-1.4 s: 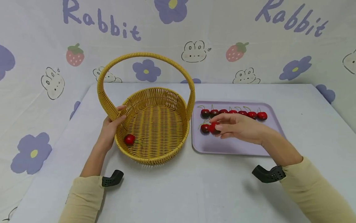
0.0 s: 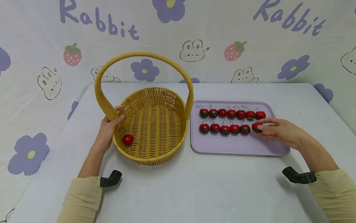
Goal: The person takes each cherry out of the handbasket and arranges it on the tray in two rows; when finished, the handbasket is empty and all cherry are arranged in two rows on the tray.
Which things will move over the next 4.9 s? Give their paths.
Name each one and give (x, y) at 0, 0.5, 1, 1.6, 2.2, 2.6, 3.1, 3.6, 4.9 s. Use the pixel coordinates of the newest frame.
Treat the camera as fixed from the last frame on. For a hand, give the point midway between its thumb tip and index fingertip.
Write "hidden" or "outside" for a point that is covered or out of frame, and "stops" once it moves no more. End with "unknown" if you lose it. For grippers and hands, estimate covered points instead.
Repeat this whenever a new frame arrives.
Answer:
right hand: (253, 124) (251, 126) (250, 125) (250, 125) (251, 124) (255, 122) (257, 113) (240, 110) (170, 116)

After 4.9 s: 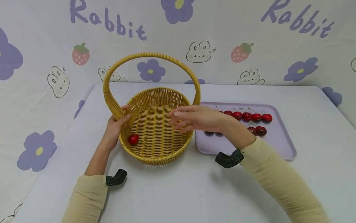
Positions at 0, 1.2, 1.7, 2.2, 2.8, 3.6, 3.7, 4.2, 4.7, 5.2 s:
red cherry: (133, 139) (133, 139) (133, 139) (135, 145) (135, 144) (136, 145) (137, 142) (150, 133) (172, 126) (189, 129)
right hand: (176, 116) (147, 126) (142, 128) (138, 138) (139, 142) (141, 144) (142, 142) (154, 132) (172, 125) (191, 126)

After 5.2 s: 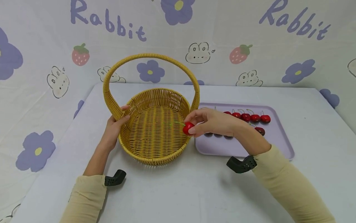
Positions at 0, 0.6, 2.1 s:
red cherry: (189, 129) (227, 128) hidden
right hand: (190, 126) (225, 125) unknown

